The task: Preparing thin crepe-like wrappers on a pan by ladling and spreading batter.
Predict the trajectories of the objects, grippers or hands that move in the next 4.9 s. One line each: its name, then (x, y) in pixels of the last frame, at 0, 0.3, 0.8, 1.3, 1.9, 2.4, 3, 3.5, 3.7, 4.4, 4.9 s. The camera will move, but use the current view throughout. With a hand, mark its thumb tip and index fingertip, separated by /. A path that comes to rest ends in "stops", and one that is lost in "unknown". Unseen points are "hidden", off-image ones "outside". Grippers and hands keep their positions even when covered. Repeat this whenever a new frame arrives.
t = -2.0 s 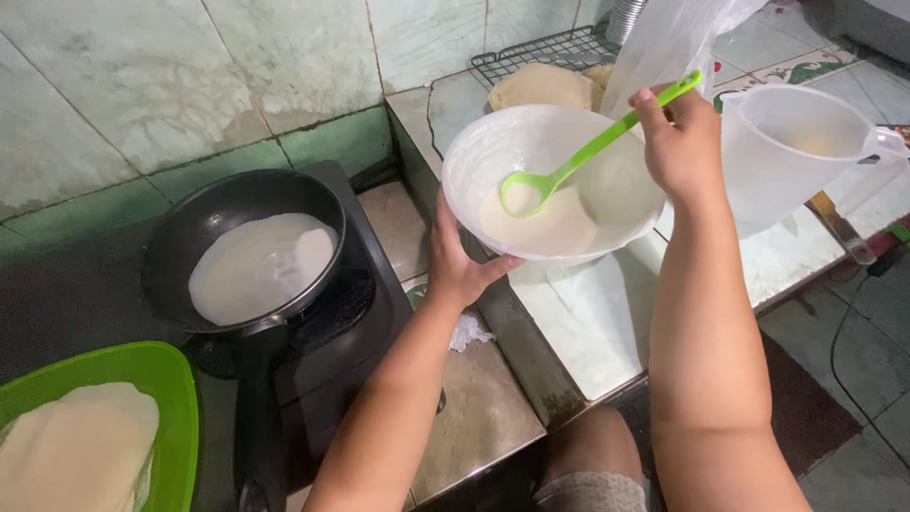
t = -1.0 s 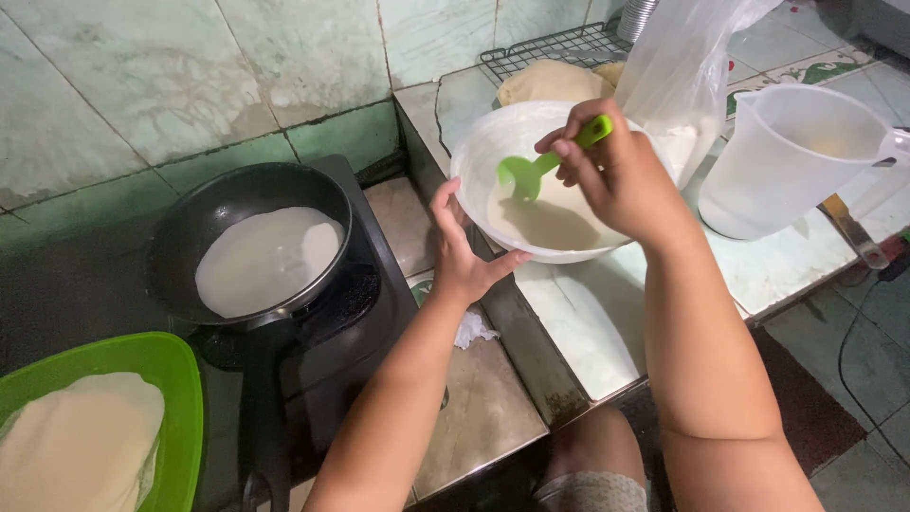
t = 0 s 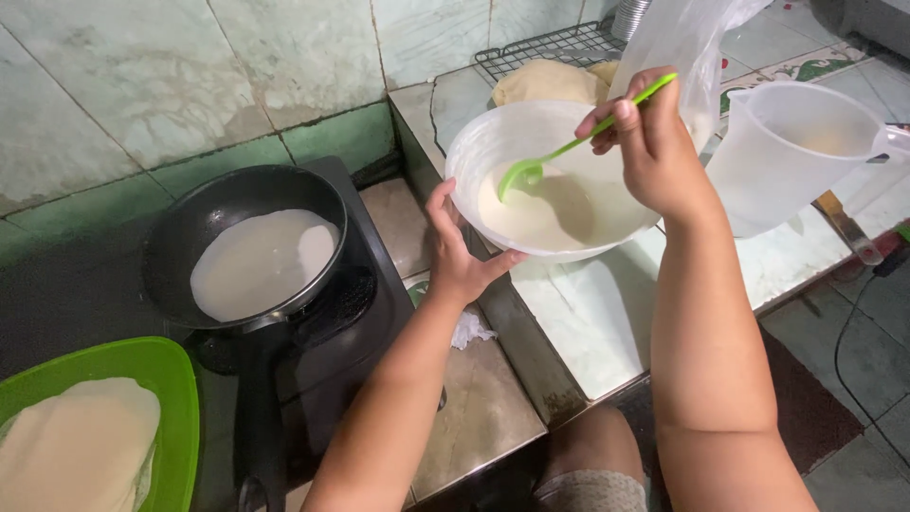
green plastic ladle: (569, 146) (616, 148) (582, 175) (622, 118) (608, 158) (595, 170) (588, 166) (597, 136) (580, 136) (543, 179) (553, 138)
left hand: (525, 251)/(452, 179) (524, 252)/(454, 180) (526, 253)/(454, 180) (526, 253)/(455, 181) (490, 245)/(442, 177) (476, 231)/(446, 175) (474, 230)/(447, 174) (498, 244)/(451, 178) (510, 252)/(459, 191) (521, 253)/(458, 192) (521, 253)/(460, 194)
right hand: (625, 98)/(634, 102) (656, 81)/(674, 82) (649, 102)/(657, 100) (717, 69)/(718, 70) (678, 77)/(654, 92) (693, 79)/(642, 122) (649, 96)/(649, 107) (647, 90)/(669, 86) (600, 118)/(627, 95) (576, 152)/(594, 135) (561, 139)/(577, 118)

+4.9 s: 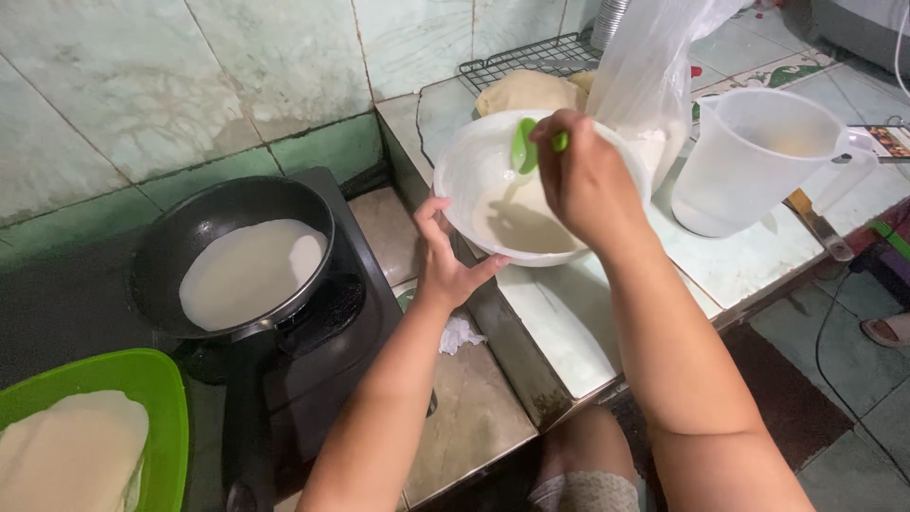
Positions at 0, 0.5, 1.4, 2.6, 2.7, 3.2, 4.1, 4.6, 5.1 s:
green plastic ladle: (535, 144) (509, 175) (514, 172) (557, 151) (557, 139) (541, 172) (539, 178) (524, 155) (569, 149)
left hand: (507, 256)/(447, 199) (507, 255)/(446, 198) (514, 265)/(449, 205) (492, 248)/(436, 192) (493, 246)/(438, 199) (484, 236)/(441, 191) (500, 254)/(446, 195) (514, 266)/(452, 215) (471, 232)/(437, 198)
right hand: (542, 145)/(556, 125) (538, 170)/(556, 153) (542, 164)/(557, 145) (610, 118)/(627, 116) (595, 118)/(615, 111) (597, 132)/(612, 126) (587, 142)/(602, 130) (554, 142)/(571, 131) (606, 119)/(625, 111)

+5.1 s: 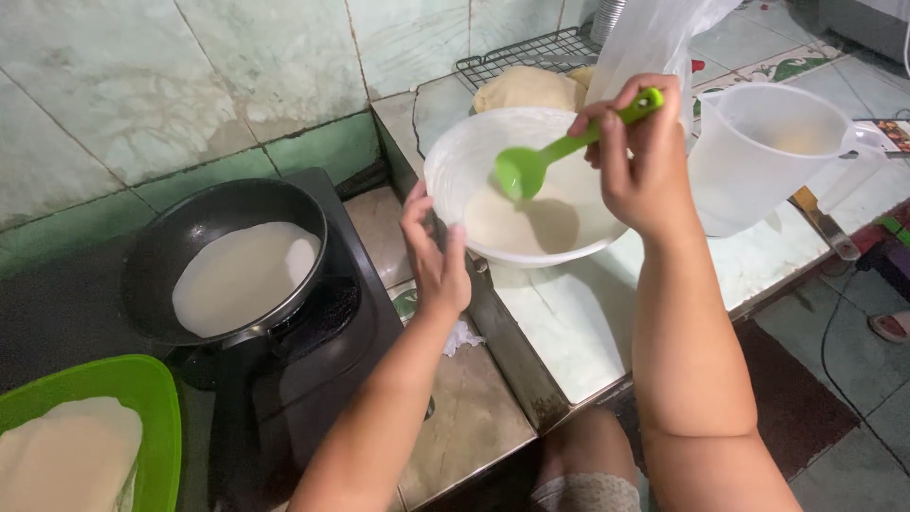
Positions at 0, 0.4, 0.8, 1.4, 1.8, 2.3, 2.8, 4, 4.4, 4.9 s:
green plastic ladle: (566, 145) (512, 165) (569, 152) (519, 180) (546, 149) (528, 184) (524, 150) (516, 186) (546, 147) (533, 184)
left hand: (467, 231)/(433, 196) (509, 262)/(447, 211) (461, 233)/(428, 197) (485, 253)/(434, 199) (495, 259)/(438, 214) (478, 247)/(426, 197) (526, 266)/(440, 220) (502, 265)/(425, 200) (522, 264)/(432, 213) (498, 270)/(427, 188)
right hand: (604, 115)/(623, 105) (545, 153)/(559, 138) (594, 124)/(610, 105) (550, 157)/(566, 145) (562, 139)/(578, 114) (574, 144)/(590, 132) (541, 152)/(555, 129) (553, 158)/(564, 144) (567, 133)/(583, 111) (575, 150)/(593, 140)

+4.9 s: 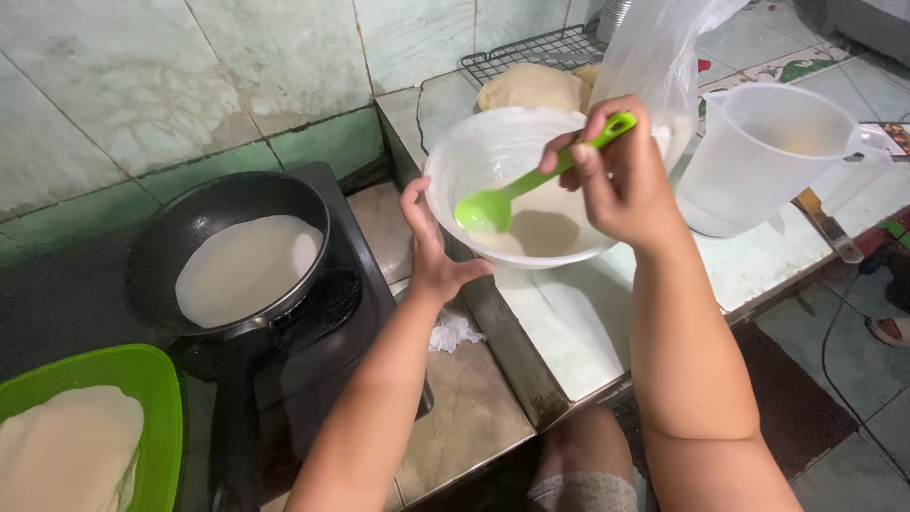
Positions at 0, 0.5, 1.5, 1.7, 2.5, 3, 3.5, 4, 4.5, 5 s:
green plastic ladle: (535, 178) (523, 148) (519, 174) (547, 155) (547, 178) (536, 148) (565, 176) (586, 150) (600, 171) (562, 156)
left hand: (499, 264)/(429, 182) (519, 267)/(438, 207) (509, 264)/(429, 197) (503, 271)/(422, 197) (514, 261)/(431, 204) stops
right hand: (577, 144)/(595, 133) (552, 138)/(566, 121) (562, 150)/(581, 140) (590, 126)/(611, 122) (590, 134)/(605, 119) (559, 143)/(569, 119) (612, 114)/(624, 101) (632, 101)/(650, 88) (645, 105)/(661, 89) (604, 107)/(626, 93)

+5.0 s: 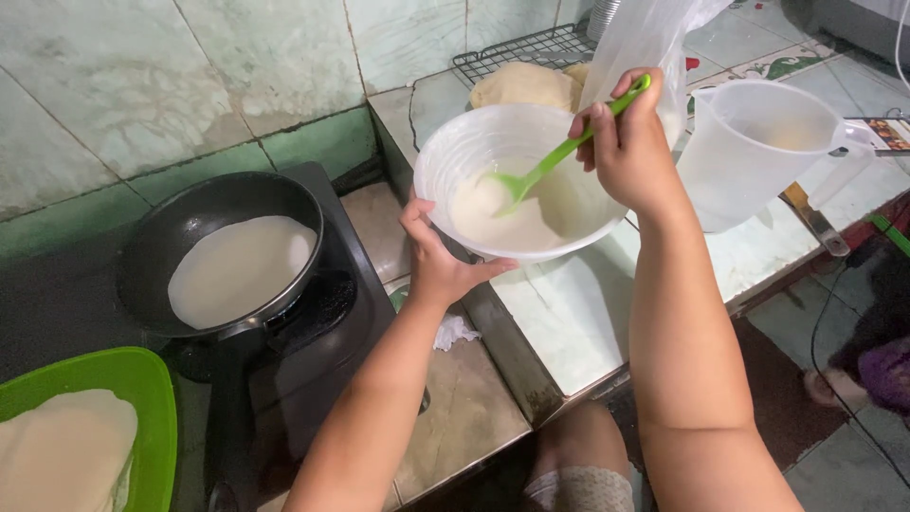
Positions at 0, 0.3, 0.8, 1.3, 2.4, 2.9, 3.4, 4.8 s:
green plastic ladle: (557, 155) (596, 164) (544, 145) (591, 179) (571, 150) (553, 160) (578, 153) (591, 143)
left hand: (512, 261)/(431, 204) (515, 261)/(434, 205) (514, 260)/(434, 206) (515, 261)/(434, 206) (517, 260)/(437, 207) (516, 258)/(433, 207) (519, 260)/(436, 207) (525, 259)/(452, 218)
right hand: (599, 106)/(620, 92) (639, 102)/(657, 90) (576, 111)/(593, 98) (614, 111)/(629, 82) (594, 103)/(614, 96) (588, 109)/(605, 97) (630, 92)/(639, 92) (650, 80)/(661, 90)

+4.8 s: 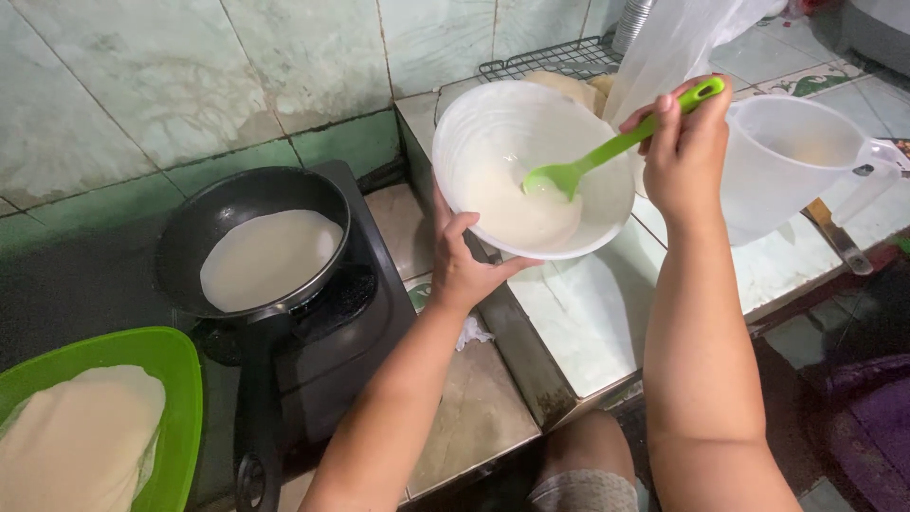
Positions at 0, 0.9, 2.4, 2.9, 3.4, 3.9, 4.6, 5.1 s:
green plastic ladle: (609, 149) (606, 143) (605, 173) (594, 146) (598, 137) (614, 155) (592, 164) (587, 163)
white plastic mixing bowl: (535, 172) (531, 172) (529, 173) (534, 180) (538, 184) (547, 189) stops
left hand: (539, 259)/(471, 214) (534, 248)/(462, 206) (535, 250)/(462, 208) (530, 254)/(457, 204) (525, 261)/(457, 204) (485, 245)/(450, 204) (500, 264)/(466, 231) (520, 279)/(490, 247)
right hand: (668, 91)/(679, 101) (691, 88)/(695, 96) (656, 109)/(665, 115) (672, 91)/(680, 94) (666, 102)/(680, 104) (669, 107)/(701, 90) (658, 114)/(683, 110) (659, 116)/(682, 111)

